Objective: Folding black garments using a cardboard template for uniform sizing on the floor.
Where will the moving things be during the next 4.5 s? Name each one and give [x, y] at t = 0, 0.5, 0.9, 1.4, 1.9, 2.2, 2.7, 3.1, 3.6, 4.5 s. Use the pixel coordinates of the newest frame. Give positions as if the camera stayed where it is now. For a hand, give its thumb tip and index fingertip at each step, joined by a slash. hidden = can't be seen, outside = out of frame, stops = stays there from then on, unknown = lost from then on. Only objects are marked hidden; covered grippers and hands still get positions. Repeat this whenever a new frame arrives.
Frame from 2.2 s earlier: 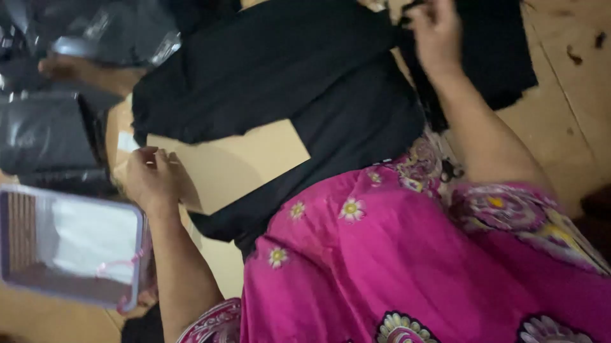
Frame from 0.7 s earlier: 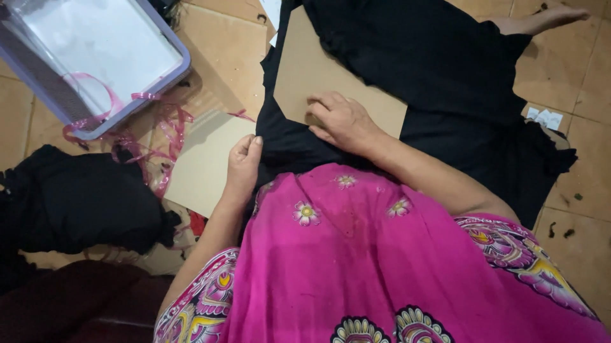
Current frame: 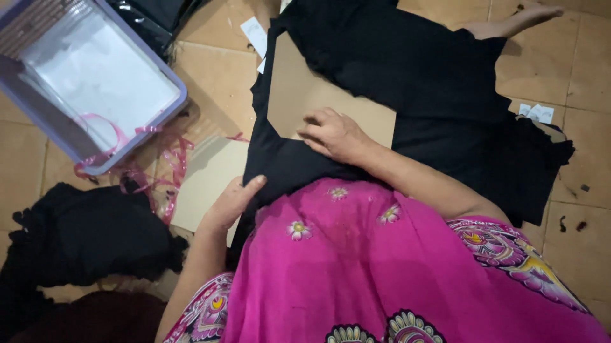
black long-sleeved shirt: [401, 100] [405, 102] [419, 109] [420, 111] [415, 105] [397, 98] [404, 100] [411, 101] [416, 98] [419, 103]
left hand: [267, 169]/[270, 186] [256, 147]/[274, 141] [257, 133]/[284, 125] [292, 95]/[310, 90] [281, 102]/[294, 108] [292, 97]/[302, 101] [282, 91]/[290, 95] [279, 99]/[283, 93] [291, 103]/[293, 93] [288, 104]/[289, 94]
right hand: [304, 139]/[303, 132] [372, 160]/[366, 139] [491, 182]/[483, 164] [511, 132]/[502, 140] [525, 132]/[527, 124] [370, 149]/[359, 142] [350, 125]/[347, 116] [487, 129]/[488, 104] [497, 134]/[505, 134] [520, 128]/[522, 135]

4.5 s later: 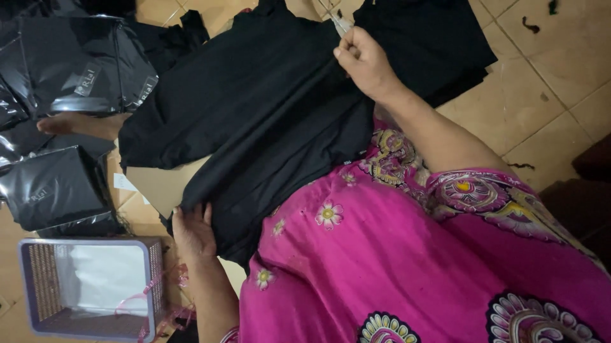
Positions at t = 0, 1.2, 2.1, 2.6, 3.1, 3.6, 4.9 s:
black long-sleeved shirt: [250, 116] [237, 106] [232, 129] [201, 159] [214, 156] [215, 164] [391, 0]
brown cardboard template: [167, 183] [167, 183] [167, 183] hidden hidden hidden outside
left hand: [178, 208]/[176, 198] [260, 101]/[261, 85] [279, 80]/[274, 66] [141, 187]/[131, 174] [157, 189]/[112, 185] [207, 190]/[177, 175] [234, 184]/[211, 163]
right hand: [337, 50]/[344, 55] [335, 31]/[326, 42] [309, 73]/[307, 45] [378, 67]/[373, 50] [366, 76]/[358, 56] [270, 144]/[255, 119] [445, 19]/[468, 19]

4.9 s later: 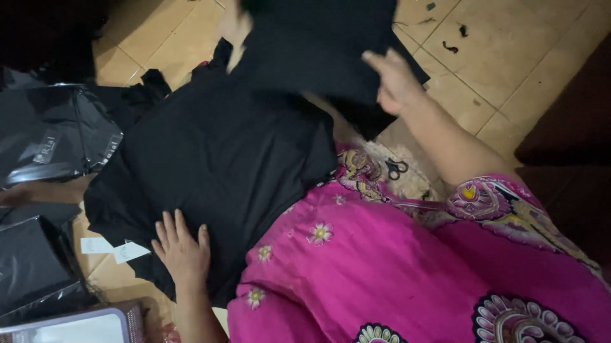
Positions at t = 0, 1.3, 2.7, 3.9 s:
black long-sleeved shirt: [320, 43] [345, 61] stops
brown cardboard template: [239, 38] hidden hidden [315, 29]
brown cardboard template: outside outside outside [30, 312]
left hand: [203, 227]/[176, 211] [120, 295]/[106, 290] [227, 317]/[207, 320] [112, 332]/[94, 324]
right hand: [365, 53]/[387, 50] [406, 68]/[403, 53] [327, 86]/[320, 80] [231, 250]/[198, 230]

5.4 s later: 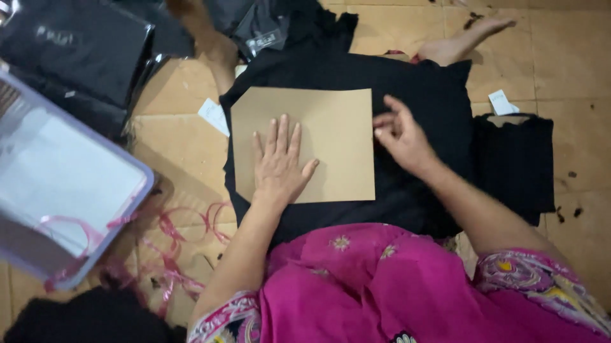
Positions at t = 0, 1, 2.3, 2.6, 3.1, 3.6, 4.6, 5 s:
black long-sleeved shirt: [382, 152] [390, 131] [427, 109] [422, 112] [424, 134] [395, 139] [396, 154] [403, 159]
brown cardboard template: [304, 145] [288, 166] stops
left hand: [321, 162]/[299, 127] [322, 163]/[298, 121] [322, 159]/[297, 117] [317, 160]/[298, 122] [292, 151]/[288, 125] [283, 157]/[295, 146] [284, 156]/[290, 147] [278, 166]/[291, 150]
right hand: [378, 133]/[386, 100] [329, 42]/[331, 48] outside [343, 253]/[310, 258] [352, 261]/[305, 247] [407, 110]/[399, 99] [490, 142]/[488, 137] [338, 247]/[327, 230]

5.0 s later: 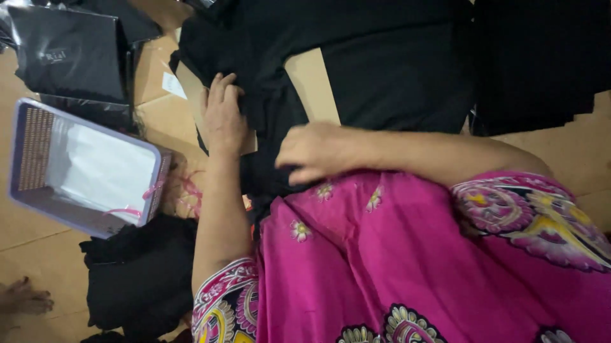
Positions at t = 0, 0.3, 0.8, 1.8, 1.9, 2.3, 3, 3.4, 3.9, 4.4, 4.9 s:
black long-sleeved shirt: [348, 71] [346, 70] [348, 61] [359, 72] [358, 71] [352, 74] [331, 65] [321, 74] [326, 77] stops
left hand: [236, 116]/[240, 96] [242, 116]/[242, 96] [239, 102]/[241, 92] [243, 97]/[242, 95] [243, 95]/[240, 90] [232, 65]/[228, 67] [232, 174]/[224, 176] [228, 173]/[220, 173] [221, 176]/[218, 176] [210, 185]/[217, 171] [200, 191]/[215, 180]
right hand: [290, 182]/[278, 168] [286, 177]/[283, 171] [462, 60]/[478, 41] [517, 35]/[520, 37] [526, 28]/[527, 28] outside/[493, 5] [332, 111]/[326, 104] [276, 144]/[265, 134] [282, 141]/[276, 135] [284, 140]/[277, 134] [277, 139]/[273, 132]

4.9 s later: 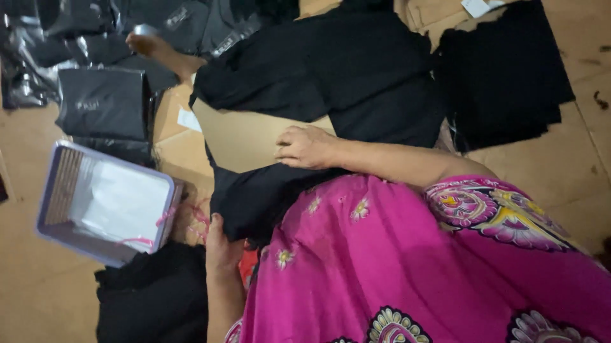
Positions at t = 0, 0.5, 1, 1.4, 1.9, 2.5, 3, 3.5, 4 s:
black long-sleeved shirt: [320, 105] [334, 98] [336, 106] [329, 101] [338, 89] [324, 90] [310, 102] stops
left hand: [212, 213]/[225, 203] [207, 199]/[226, 175] [212, 171]/[234, 154] [225, 151]/[242, 142] [228, 151]/[246, 142] [209, 146]/[226, 146] [219, 150]/[228, 142] [221, 151]/[226, 148] [223, 149]/[228, 142]
right hand: [280, 162]/[277, 156] [386, 133]/[364, 121] [450, 78]/[447, 71] [433, 65]/[431, 57] [350, 117]/[343, 111] [287, 131]/[280, 122] [381, 92]/[370, 69] [411, 82]/[413, 51] [429, 43]/[426, 41]

